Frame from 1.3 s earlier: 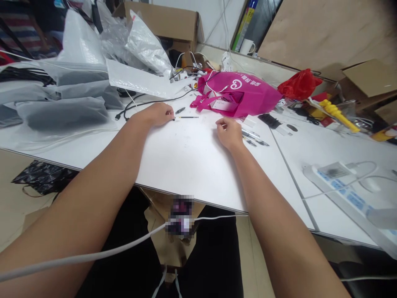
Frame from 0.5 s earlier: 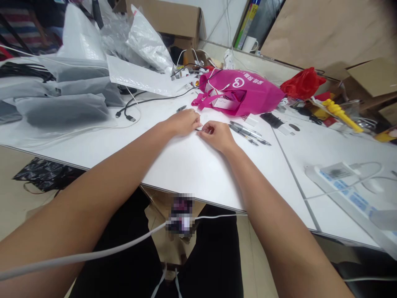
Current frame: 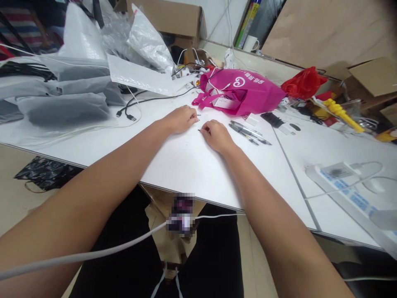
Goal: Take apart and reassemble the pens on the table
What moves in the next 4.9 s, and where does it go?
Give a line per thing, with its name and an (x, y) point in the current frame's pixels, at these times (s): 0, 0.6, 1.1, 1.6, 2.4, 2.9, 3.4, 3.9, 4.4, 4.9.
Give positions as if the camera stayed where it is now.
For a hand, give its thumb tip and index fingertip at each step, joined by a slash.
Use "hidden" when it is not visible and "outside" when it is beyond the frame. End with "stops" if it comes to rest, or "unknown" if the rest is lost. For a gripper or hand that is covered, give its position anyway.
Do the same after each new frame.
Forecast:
clear-barrel pen: hidden hidden hidden hidden hidden (198, 116) (208, 111) stops
small dark pen tip: (200, 130) (209, 131) (209, 125) (211, 124) (211, 122) (212, 122) (213, 120) (215, 115) stops
left hand: (197, 120)/(195, 122) (195, 126)/(196, 131) (196, 128)/(198, 131) (173, 90)/(171, 100) (195, 116)/(194, 118) (194, 121)/(199, 121) (211, 114)/(214, 115) (216, 112)/(214, 114) stops
right hand: (202, 130)/(200, 132) (215, 132)/(208, 133) (213, 129)/(206, 127) (213, 125)/(207, 126) (213, 124)/(209, 125) (214, 124)/(212, 125) (212, 121)/(212, 123) (211, 115)/(214, 120) stops

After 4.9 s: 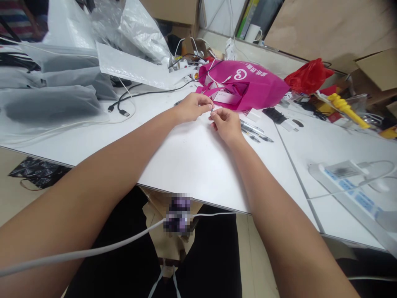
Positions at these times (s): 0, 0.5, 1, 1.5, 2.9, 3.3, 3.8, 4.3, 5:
clear-barrel pen: (210, 106) (209, 109) (211, 110) (206, 108) (207, 114) (206, 116) hidden hidden hidden
thin ink refill: (188, 110) (188, 110) (188, 110) (188, 110) (188, 110) (188, 110) (188, 110) (191, 112) (205, 117)
small dark pen tip: (213, 110) (212, 112) hidden hidden hidden (200, 128) hidden hidden hidden
left hand: (213, 108)/(212, 110) (212, 112)/(214, 113) (215, 114)/(214, 116) (218, 85)/(216, 104) (221, 85)/(212, 111) (223, 84)/(212, 110) (192, 86)/(188, 97) (184, 117)/(184, 115) (196, 125)/(197, 122)
right hand: (208, 111)/(211, 117) (208, 115)/(212, 112) (216, 108)/(220, 108) (223, 100)/(227, 104) (211, 103)/(212, 106) (213, 99)/(214, 107) (214, 106)/(215, 110) (214, 111)/(214, 113) (217, 114)/(220, 117)

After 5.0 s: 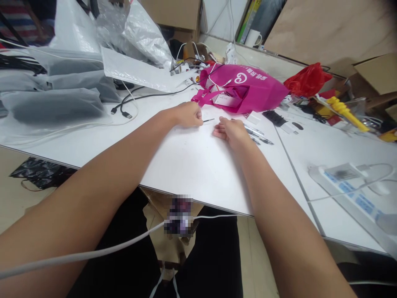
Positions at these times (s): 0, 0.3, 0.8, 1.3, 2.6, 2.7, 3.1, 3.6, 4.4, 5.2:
thin ink refill: (207, 120) (211, 120) (223, 110) (219, 111) hidden hidden hidden hidden hidden hidden
gray pen top section: (181, 105) (181, 105) (181, 105) (181, 105) (186, 103) (187, 105) (212, 106) (239, 108) (240, 104) (223, 109)
left hand: (198, 127)/(198, 124) (206, 124)/(205, 123) (215, 110)/(207, 119) (221, 117)/(219, 123) (185, 104)/(184, 109) (185, 105)/(184, 111) (210, 107)/(201, 113) (220, 115)/(217, 121) (219, 117)/(216, 123) (215, 122)/(211, 125)
right hand: (218, 116)/(220, 120) (215, 113)/(216, 117) (235, 92)/(235, 110) (218, 98)/(223, 114) (218, 97)/(221, 111) (218, 98)/(221, 112) (209, 105)/(214, 115) (241, 93)/(241, 112) (242, 91)/(239, 106) (221, 96)/(227, 111)

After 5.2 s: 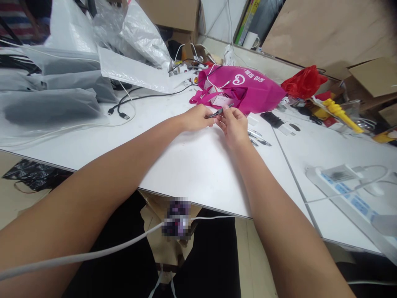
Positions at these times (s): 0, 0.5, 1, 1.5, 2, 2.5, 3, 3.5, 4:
clear-barrel pen: (212, 116) (216, 115) (219, 109) (218, 112) (216, 116) (217, 113) (219, 112) (221, 111) (219, 114)
gray pen top section: (221, 111) (225, 112) hidden hidden hidden hidden hidden hidden (226, 100)
left hand: (213, 124)/(209, 127) (215, 119)/(211, 126) (219, 114)/(216, 121) (219, 115)/(216, 119) (219, 120)/(218, 117) (216, 119)/(219, 117) (219, 115)/(216, 123) (222, 112)/(217, 123) (221, 115)/(219, 124)

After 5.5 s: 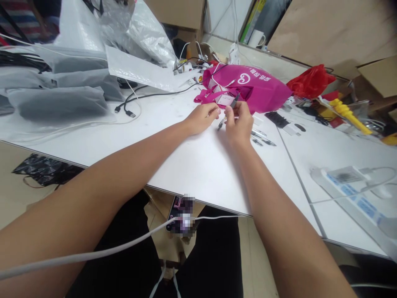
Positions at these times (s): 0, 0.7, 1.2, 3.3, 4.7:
clear-barrel pen: (228, 113) (231, 114) (240, 110) (206, 104) (222, 110)
gray pen top section: (236, 99) (239, 103) (256, 98) (210, 98) hidden
bunch of pens: (262, 138) (262, 138) (262, 138) (238, 124) (228, 108)
left hand: (220, 109)/(218, 116) (219, 111)/(218, 117) (225, 119)/(224, 118) (210, 109)/(212, 110) (238, 119)/(236, 113)
right hand: (228, 102)/(229, 107) (231, 103)/(231, 107) (250, 97)/(241, 103) (237, 131)/(241, 128) (209, 112)/(215, 111)

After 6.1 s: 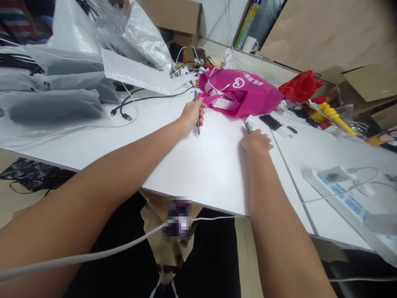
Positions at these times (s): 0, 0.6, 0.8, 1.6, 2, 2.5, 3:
clear-barrel pen: (197, 113) (200, 115) (206, 115) (212, 118) (211, 118) (220, 114) (220, 114)
gray pen top section: (196, 97) (201, 99) (203, 98) (211, 112) (210, 112) (218, 105) (219, 106)
small dark pen tip: (199, 133) (199, 136) (211, 134) hidden hidden hidden hidden
bunch of pens: (250, 130) (253, 129) (256, 140) stops
left hand: (203, 96)/(205, 105) (207, 100)/(209, 110) (211, 95)/(214, 108) (211, 100)/(216, 106) (214, 98)/(210, 107) (206, 106)/(209, 103) (204, 110)/(210, 107)
right hand: (248, 136)/(257, 134) (247, 126)/(260, 125) unknown

